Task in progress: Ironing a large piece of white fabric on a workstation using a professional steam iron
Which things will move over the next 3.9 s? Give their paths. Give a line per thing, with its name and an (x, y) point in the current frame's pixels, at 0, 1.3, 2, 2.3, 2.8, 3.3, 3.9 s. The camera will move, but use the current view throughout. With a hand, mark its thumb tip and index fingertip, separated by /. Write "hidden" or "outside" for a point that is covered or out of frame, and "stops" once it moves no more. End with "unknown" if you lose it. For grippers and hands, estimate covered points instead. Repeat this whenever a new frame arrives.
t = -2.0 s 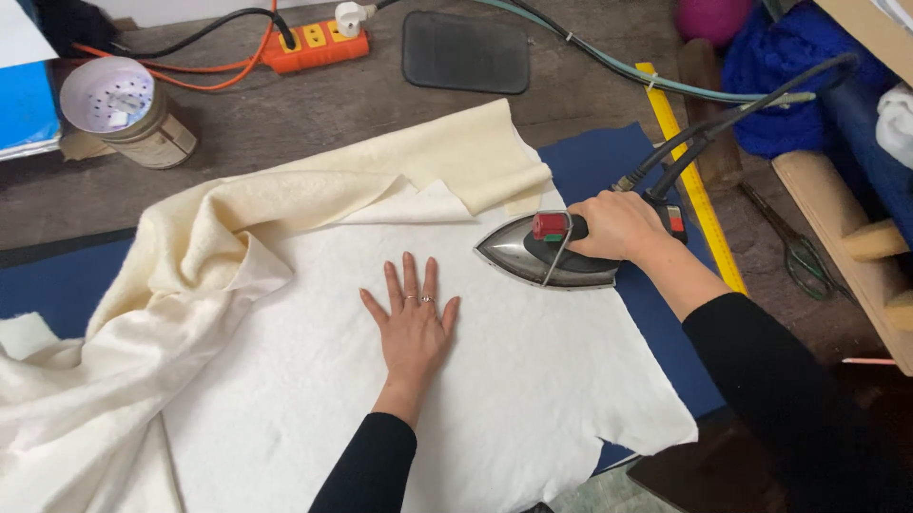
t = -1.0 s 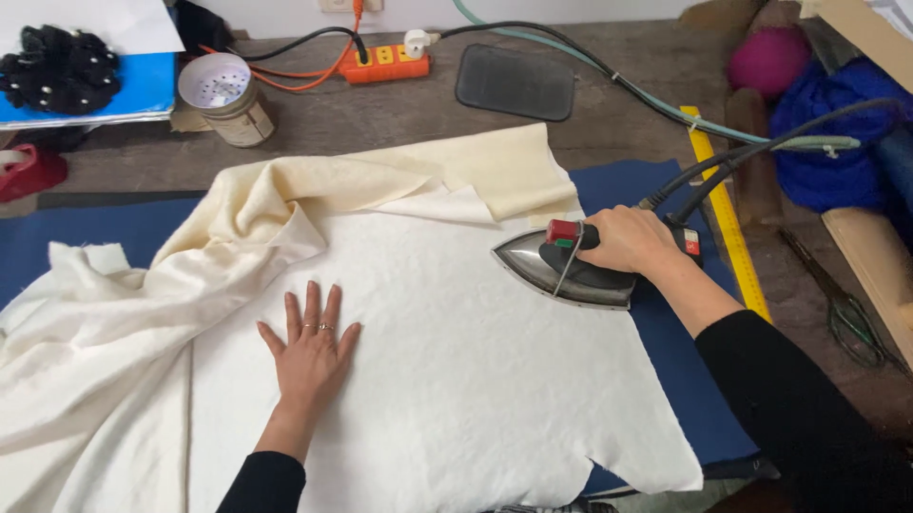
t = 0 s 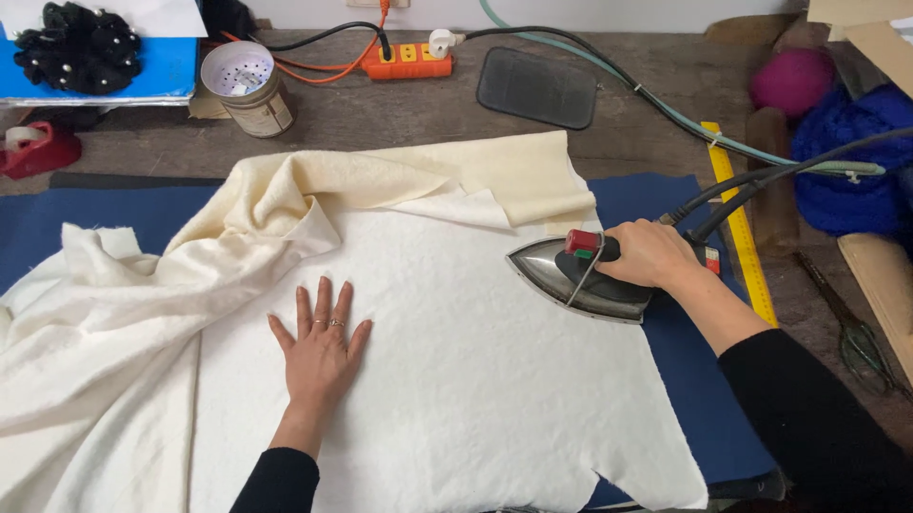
steam iron with black handle: (598, 275) (523, 280) (524, 280) (524, 280) (523, 281) (465, 281) (409, 287)
left hand: (371, 321)/(348, 287) (369, 324)/(349, 288) (370, 324)/(350, 288) (370, 324)/(350, 289) (291, 340)/(271, 305) (285, 339)/(266, 305) (281, 339)/(261, 306)
right hand: (597, 267)/(605, 236) (518, 271)/(523, 250) (517, 274)/(520, 249) (517, 275)/(520, 250) (514, 274)/(524, 251) (448, 278)/(470, 255) (396, 285)/(413, 249)

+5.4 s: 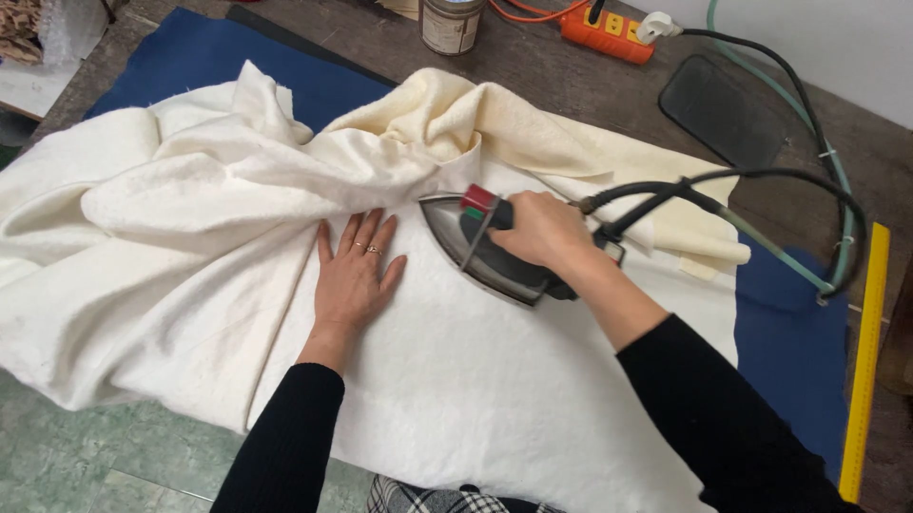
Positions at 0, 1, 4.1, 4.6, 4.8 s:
right hand: (492, 234)/(512, 216) (480, 232)/(492, 197) (470, 220)/(493, 216) (482, 230)/(497, 218) (474, 230)/(489, 204)

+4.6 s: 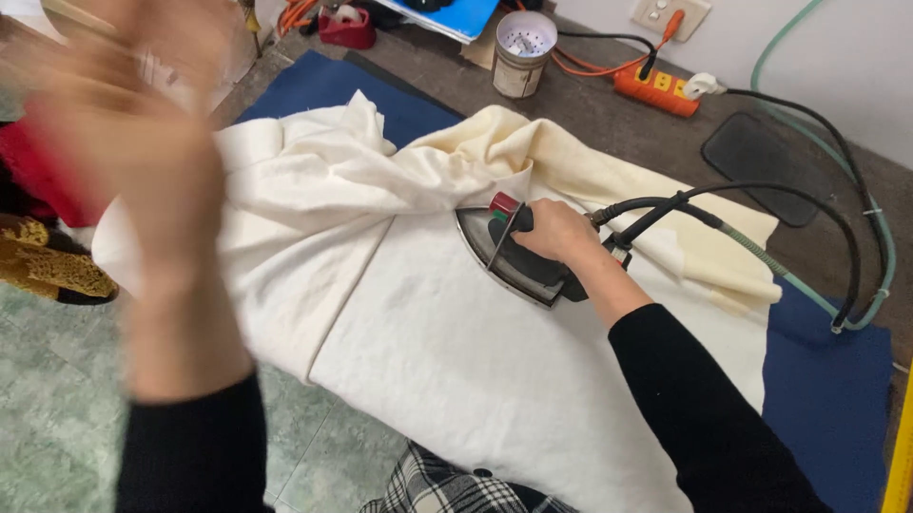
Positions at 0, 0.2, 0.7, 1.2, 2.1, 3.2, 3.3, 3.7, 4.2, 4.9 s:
steam iron with black handle: (524, 252) (517, 250) (517, 244) (493, 259) (495, 261) (504, 259) (503, 260) (497, 269) (491, 292) (491, 294)
left hand: (280, 66)/(261, 35) (388, 222)/(389, 212) (397, 250)/(401, 229) stops
right hand: (516, 238)/(531, 231) (509, 235)/(525, 219) (509, 231)/(526, 211) (485, 251)/(496, 234) (488, 255)/(495, 236) (489, 248)/(508, 254) (489, 248)/(506, 252) (484, 261)/(498, 263) (475, 287)/(491, 292) (474, 292)/(490, 286)

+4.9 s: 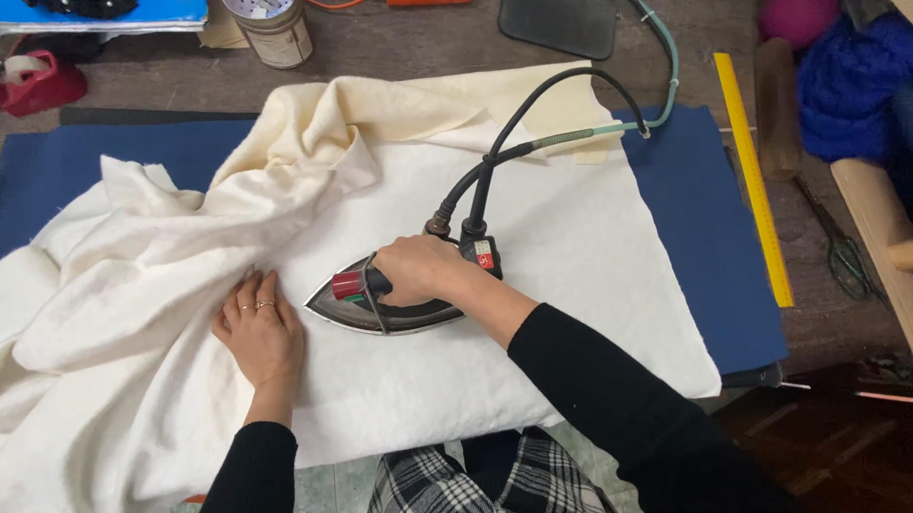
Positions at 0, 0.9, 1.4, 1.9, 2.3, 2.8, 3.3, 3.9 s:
steam iron with black handle: (398, 289) (462, 274) (526, 270) (525, 267) (529, 268) (449, 265) (423, 266) (627, 197)
left hand: (278, 297)/(273, 277) (274, 298)/(269, 279) (355, 288)/(343, 256) (398, 278)/(376, 244) (399, 279)/(378, 245) (322, 308)/(288, 278) (296, 301)/(259, 275) (402, 261)/(371, 231)
right hand: (381, 300)/(392, 282) (462, 283)/(464, 266) (525, 274)/(534, 267) (522, 271)/(534, 265) (526, 273)/(534, 261) (424, 269)/(443, 253) (426, 266)/(422, 255) (629, 195)/(631, 181)

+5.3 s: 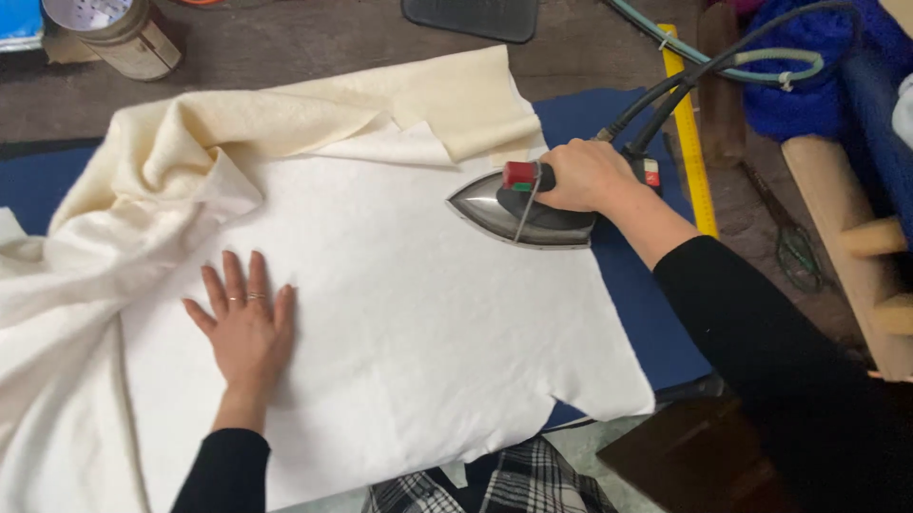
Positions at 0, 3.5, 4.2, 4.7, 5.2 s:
steam iron with black handle: (541, 204) (546, 206) (552, 241) (569, 256) (568, 259)
right hand: (535, 197)/(547, 182) (528, 196)/(554, 186) (545, 236)/(555, 223) (566, 258)/(574, 245) (568, 258)/(568, 241)

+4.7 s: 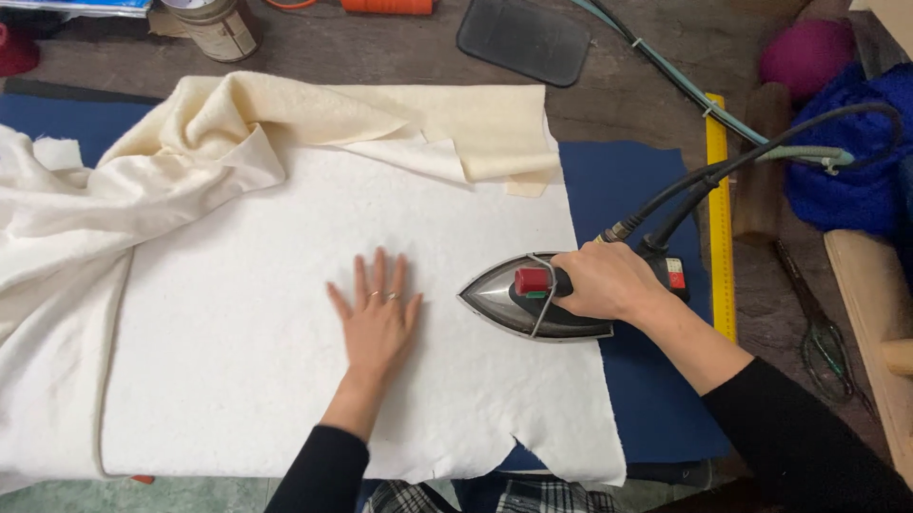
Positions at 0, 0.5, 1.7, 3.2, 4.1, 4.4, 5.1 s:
steam iron with black handle: (558, 295) (556, 297) (528, 311) (338, 328) (218, 344) (328, 339) (571, 322)
left hand: (418, 298)/(401, 259) (437, 292)/(421, 254) (386, 310)/(374, 270) (204, 314)/(192, 274) (78, 311)/(99, 274) (218, 294)/(200, 258) (339, 303)/(324, 261)
right hand: (553, 295)/(566, 285) (555, 296)/(561, 280) (526, 311)/(529, 286) (330, 329)/(349, 299) (209, 347)/(231, 339) (325, 349)/(343, 336) (573, 325)/(582, 316)

